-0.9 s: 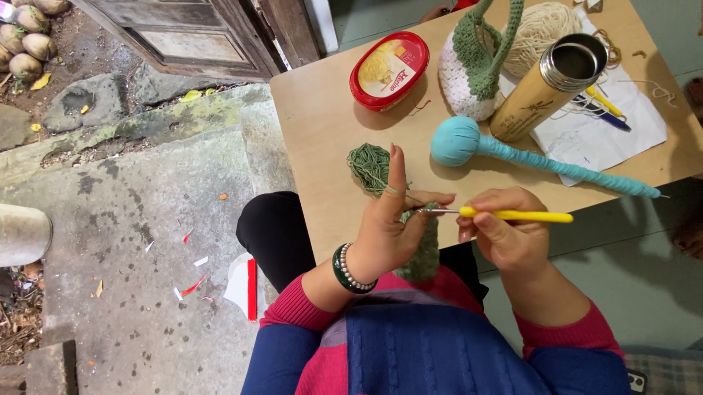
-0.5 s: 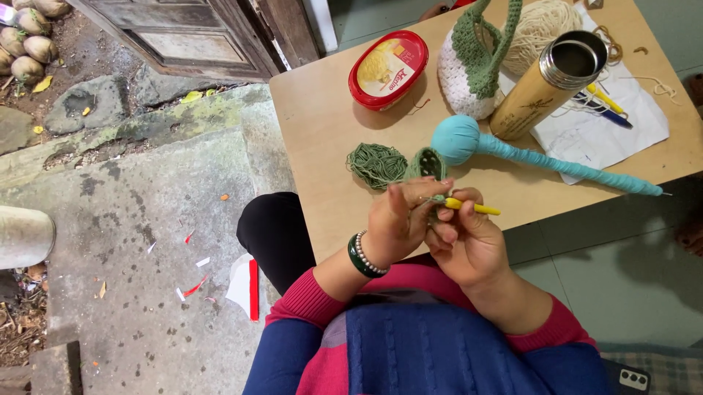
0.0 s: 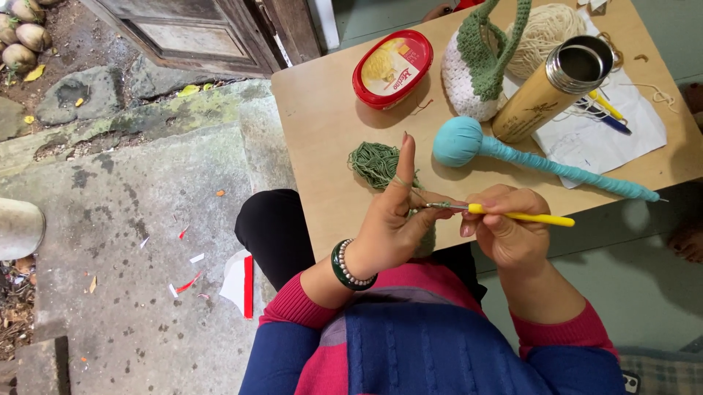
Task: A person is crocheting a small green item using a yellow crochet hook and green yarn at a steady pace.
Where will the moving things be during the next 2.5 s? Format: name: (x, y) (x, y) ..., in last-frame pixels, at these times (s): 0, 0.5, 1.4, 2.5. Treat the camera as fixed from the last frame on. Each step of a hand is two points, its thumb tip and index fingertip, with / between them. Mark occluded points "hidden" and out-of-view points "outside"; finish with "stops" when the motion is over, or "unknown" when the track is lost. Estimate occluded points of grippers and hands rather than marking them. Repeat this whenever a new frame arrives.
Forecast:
yellow crochet hook: (500, 213) (530, 224) (484, 204) (476, 207)
small green crochet piece: (425, 237) (427, 256) (434, 239) (437, 237)
left hand: (442, 211)/(406, 139) (441, 229)/(433, 151) (451, 221)/(408, 139) (440, 206)/(402, 152)
right hand: (489, 218)/(487, 210) (503, 229)/(497, 223) (466, 200)/(464, 200) (473, 200)/(469, 197)

